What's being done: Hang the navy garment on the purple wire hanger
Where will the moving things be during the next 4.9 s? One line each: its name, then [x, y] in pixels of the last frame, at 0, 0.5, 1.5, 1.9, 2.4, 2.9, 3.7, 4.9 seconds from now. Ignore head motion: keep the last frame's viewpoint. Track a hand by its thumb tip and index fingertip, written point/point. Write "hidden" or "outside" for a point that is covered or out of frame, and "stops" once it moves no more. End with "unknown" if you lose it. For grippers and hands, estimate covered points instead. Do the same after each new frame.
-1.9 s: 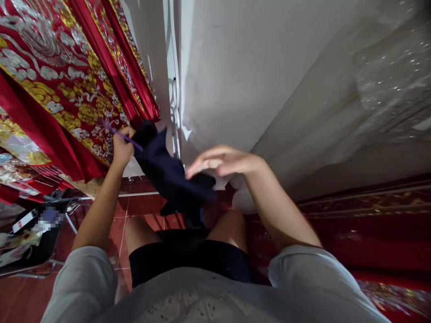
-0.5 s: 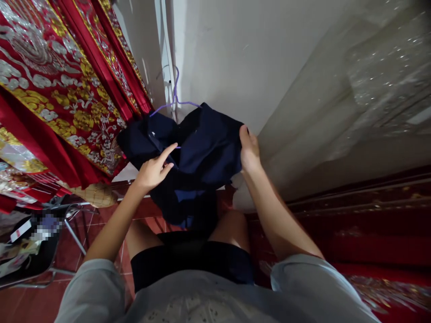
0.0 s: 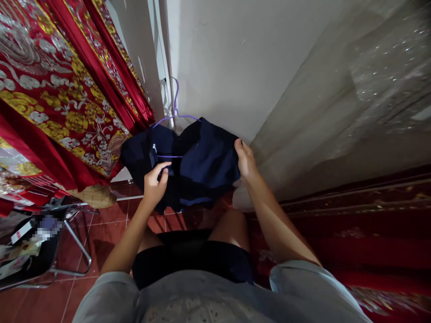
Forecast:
navy garment: [185, 166] [179, 160] [186, 159] [187, 168] [188, 156] [187, 167] [182, 194] [189, 181]
purple wire hanger: [175, 118] [179, 117] [179, 117] [179, 117] [179, 117] [179, 117] [179, 117] [192, 114]
left hand: [167, 169]/[171, 162] [178, 177]/[184, 178] [183, 193]/[185, 194] [183, 172]/[185, 165] [164, 137]/[162, 137] unknown
right hand: [236, 138]/[225, 141] [181, 176]/[181, 188] [182, 167]/[186, 176] [181, 126]/[185, 144] [183, 160]/[183, 170] [182, 174]/[182, 183] [183, 161]/[177, 155] [208, 150]/[214, 155]

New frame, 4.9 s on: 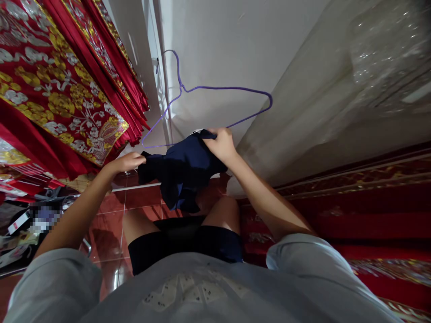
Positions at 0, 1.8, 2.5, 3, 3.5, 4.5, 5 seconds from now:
navy garment: [183, 169] [189, 156] [173, 187] [156, 181] [173, 151] stops
purple wire hanger: [186, 99] [172, 101] [141, 134] [129, 137] [153, 76] [157, 106] [157, 106]
left hand: [145, 160]/[141, 164] [137, 130]/[138, 127] [138, 111]/[149, 114] [134, 135]/[130, 118] [154, 150]/[157, 136] [178, 184]/[178, 175] [176, 180]/[178, 179]
right hand: [202, 137]/[208, 142] [236, 104]/[227, 115] [185, 208]/[170, 187] [189, 140]/[192, 148] [233, 82]/[224, 96] [176, 172]/[183, 181] [177, 179]/[179, 183]

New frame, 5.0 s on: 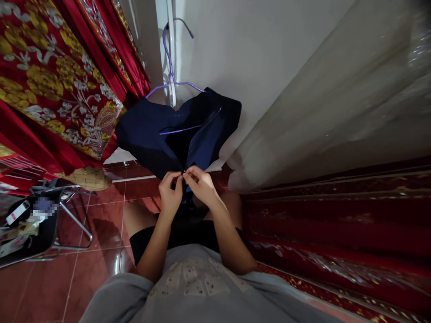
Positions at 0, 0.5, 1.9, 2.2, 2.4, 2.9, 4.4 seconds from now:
navy garment: [181, 142] [180, 143] [174, 143] [187, 135] [189, 144] [179, 184] [184, 169]
left hand: [181, 176]/[184, 175] [187, 176]/[189, 177] [147, 99]/[143, 108] [127, 143]/[140, 145] [152, 159]/[152, 167] [171, 158]/[176, 151] [173, 187]/[168, 187]
right hand: [183, 175]/[185, 179] [188, 119]/[186, 126] [186, 141]/[189, 148] [185, 145]/[190, 152] [186, 159]/[188, 163] [178, 154]/[177, 156] [173, 130]/[165, 126]

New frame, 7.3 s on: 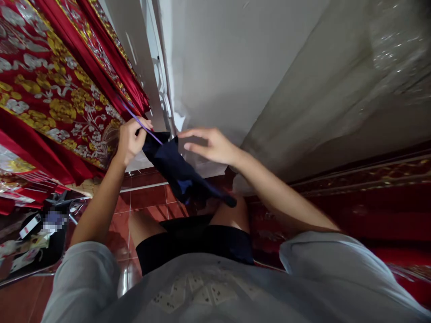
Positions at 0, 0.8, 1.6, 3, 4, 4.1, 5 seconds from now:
navy garment: [181, 175] [179, 148] [168, 153] [178, 139] [178, 147] stops
purple wire hanger: [145, 128] [196, 76] [172, 97] stops
left hand: [148, 125]/[150, 131] [135, 151]/[149, 151] [160, 179]/[161, 175] [178, 158]/[179, 145] [181, 177]/[183, 174] [181, 177]/[180, 170] [181, 177]/[182, 178]
right hand: [189, 139]/[178, 131] [206, 124]/[222, 88] [175, 167]/[182, 172] [181, 179]/[182, 185] [183, 174]/[185, 177] [183, 174]/[185, 177] [180, 166]/[181, 173]

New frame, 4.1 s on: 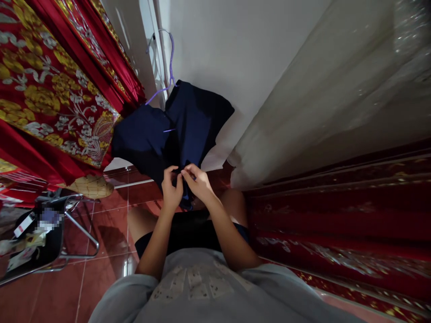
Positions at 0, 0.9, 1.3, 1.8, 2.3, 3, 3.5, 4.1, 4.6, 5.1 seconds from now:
navy garment: [175, 142] [176, 139] [177, 143] [175, 144] [185, 158] [184, 163] [180, 159] [189, 146] [190, 151] [195, 139]
purple wire hanger: [170, 86] [170, 86] [170, 86] [170, 86] [170, 86] [170, 86] [184, 91] [167, 90] [171, 89] [183, 53]
left hand: [180, 174]/[178, 167] [180, 174]/[180, 174] [175, 153]/[174, 147] [122, 114]/[124, 117] unknown
right hand: [183, 171]/[184, 174] [179, 162]/[180, 169] [170, 106]/[174, 123] [176, 140]/[179, 148] [185, 167]/[185, 163] [181, 119]/[179, 119] [209, 124]/[222, 133] [230, 97]/[230, 108] [261, 99]/[223, 126] [249, 109]/[230, 122]

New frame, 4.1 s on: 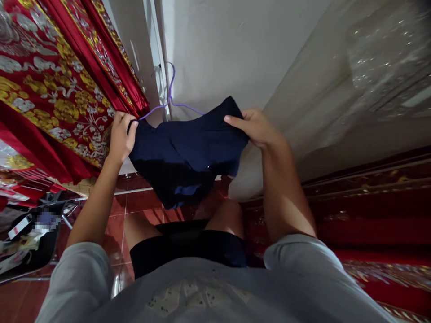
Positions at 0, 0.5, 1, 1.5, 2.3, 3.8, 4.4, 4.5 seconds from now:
navy garment: [187, 154] [188, 159] [192, 148] [163, 192] [177, 162] [171, 154] [179, 157] [177, 157]
purple wire hanger: [170, 106] [173, 106] [184, 79] [151, 171] [163, 102] stops
left hand: [139, 124]/[139, 123] [143, 125]/[140, 117] [151, 119]/[159, 109] [158, 176]/[158, 177] [170, 166]/[171, 151] [179, 180]/[178, 180] [172, 125]/[171, 125] [155, 119]/[152, 119]
right hand: [222, 114]/[223, 123] [247, 118]/[218, 138] [235, 126]/[222, 135] [187, 168]/[187, 159] [229, 112]/[219, 122] [171, 129]/[176, 135] [171, 128]/[177, 134] [175, 145]/[178, 149]

